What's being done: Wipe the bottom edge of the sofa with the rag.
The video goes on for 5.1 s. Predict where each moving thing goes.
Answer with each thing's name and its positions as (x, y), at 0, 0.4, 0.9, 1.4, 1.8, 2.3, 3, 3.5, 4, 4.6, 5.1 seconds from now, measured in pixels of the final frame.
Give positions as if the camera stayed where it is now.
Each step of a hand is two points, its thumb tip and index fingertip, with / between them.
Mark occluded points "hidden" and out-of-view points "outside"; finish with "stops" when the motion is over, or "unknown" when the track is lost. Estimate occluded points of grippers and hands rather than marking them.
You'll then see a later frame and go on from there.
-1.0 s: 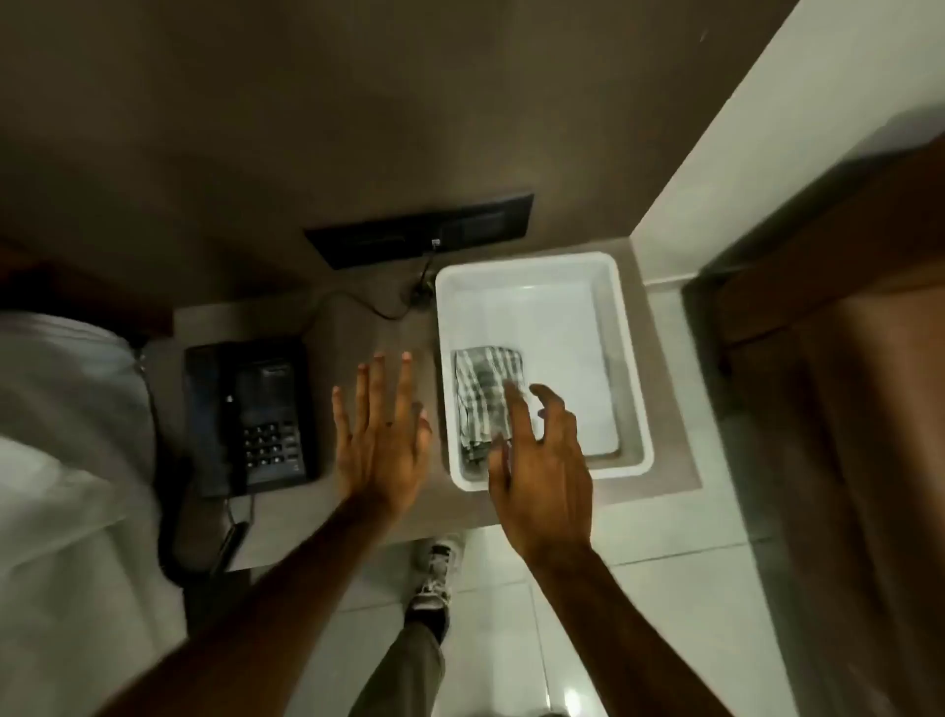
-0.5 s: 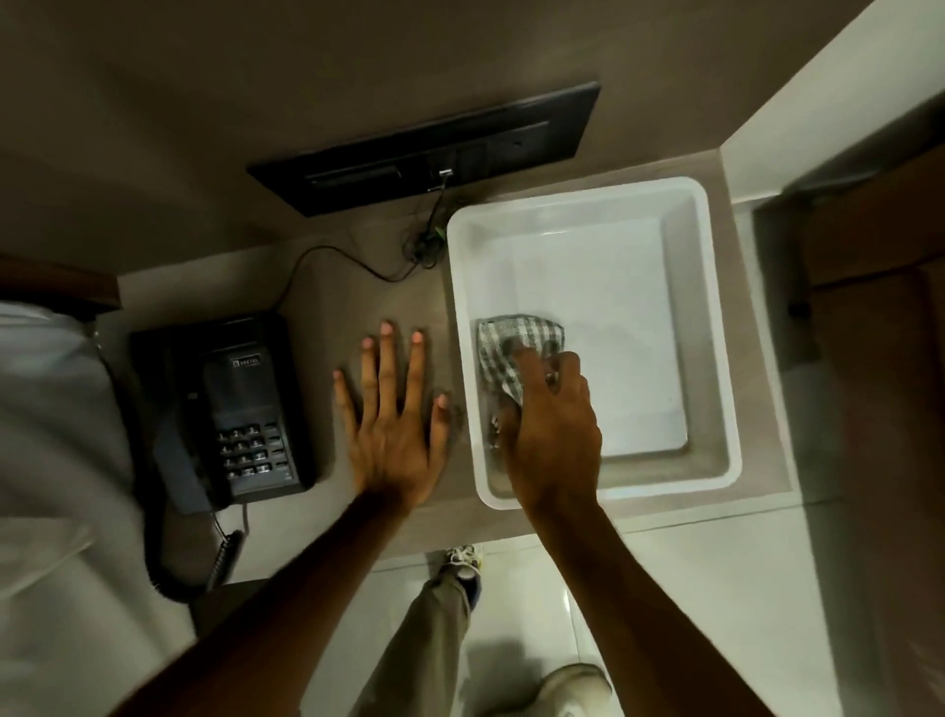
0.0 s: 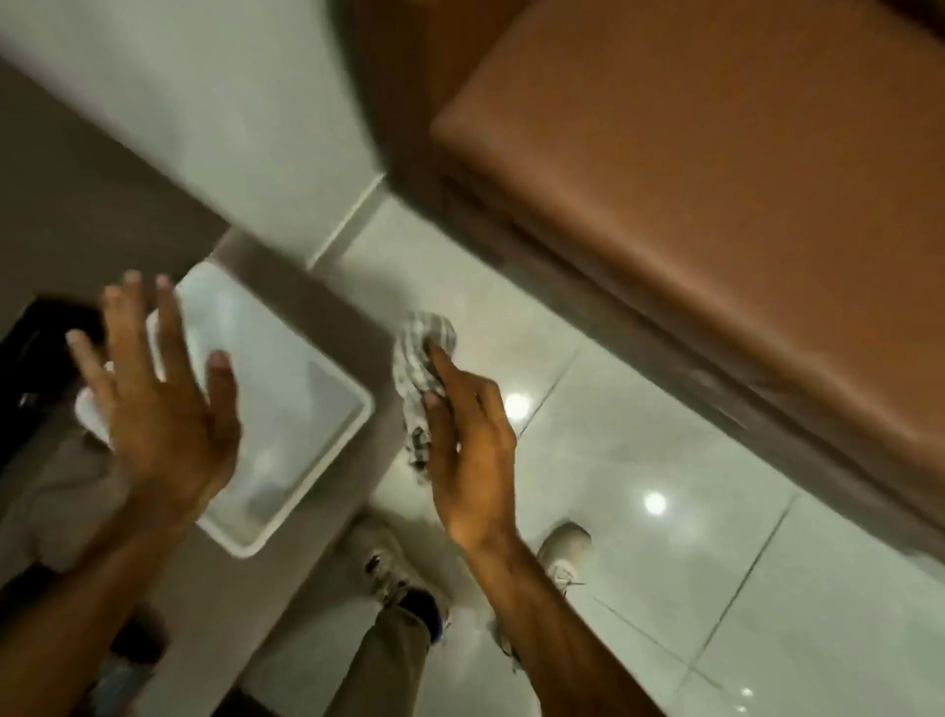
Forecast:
checkered cloth rag: (419, 384) (847, 531) (735, 459) (685, 375) (712, 397) (710, 398) (787, 437) (830, 479) (853, 497) (922, 527) (887, 505)
left hand: (213, 349)/(150, 283) outside (906, 459)/outside (871, 441)/outside (915, 461)/outside (927, 462)/outside outside outside outside outside outside
right hand: (440, 399)/(433, 352) (851, 542)/(852, 525) (727, 470)/(729, 474) (675, 375)/(677, 381) (705, 394)/(705, 400) (702, 393)/(701, 403) (792, 447)/(768, 434) (826, 477)/(820, 485) (850, 498)/(838, 500) (911, 520)/(911, 532) (879, 501)/(871, 507)

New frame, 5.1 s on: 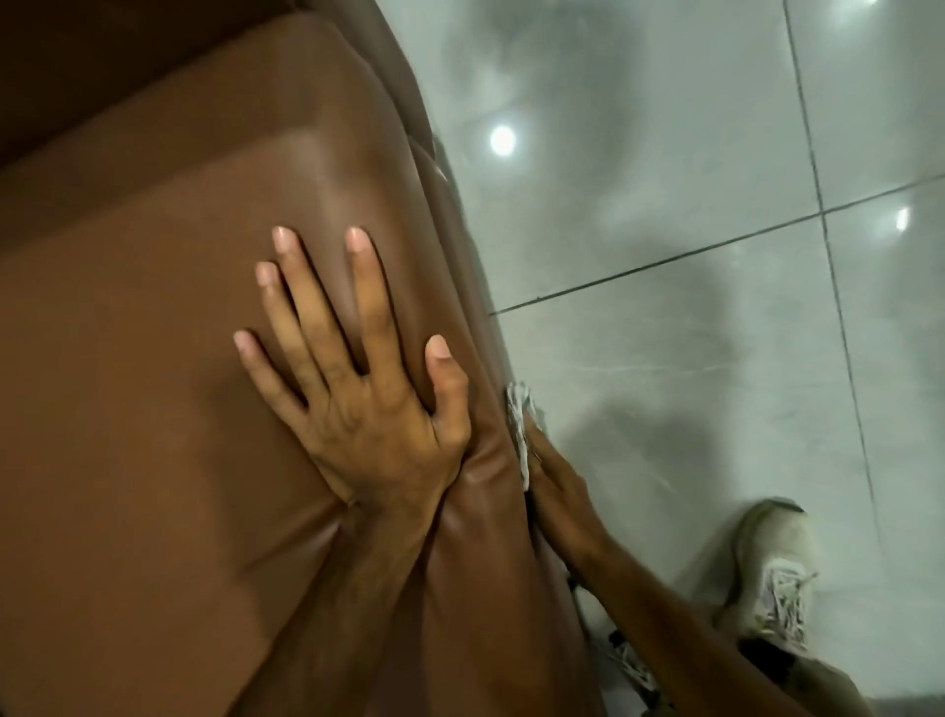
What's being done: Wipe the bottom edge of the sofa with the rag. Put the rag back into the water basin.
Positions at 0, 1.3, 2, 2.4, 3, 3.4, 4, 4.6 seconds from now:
checkered cloth rag: (520, 432) outside (574, 611) outside outside outside outside outside
left hand: (421, 333)/(336, 246) outside/(495, 687) outside/(491, 687) outside/(522, 685) outside outside outside outside
right hand: (522, 437)/(519, 399) outside/(598, 690) (575, 626)/(571, 577) unknown

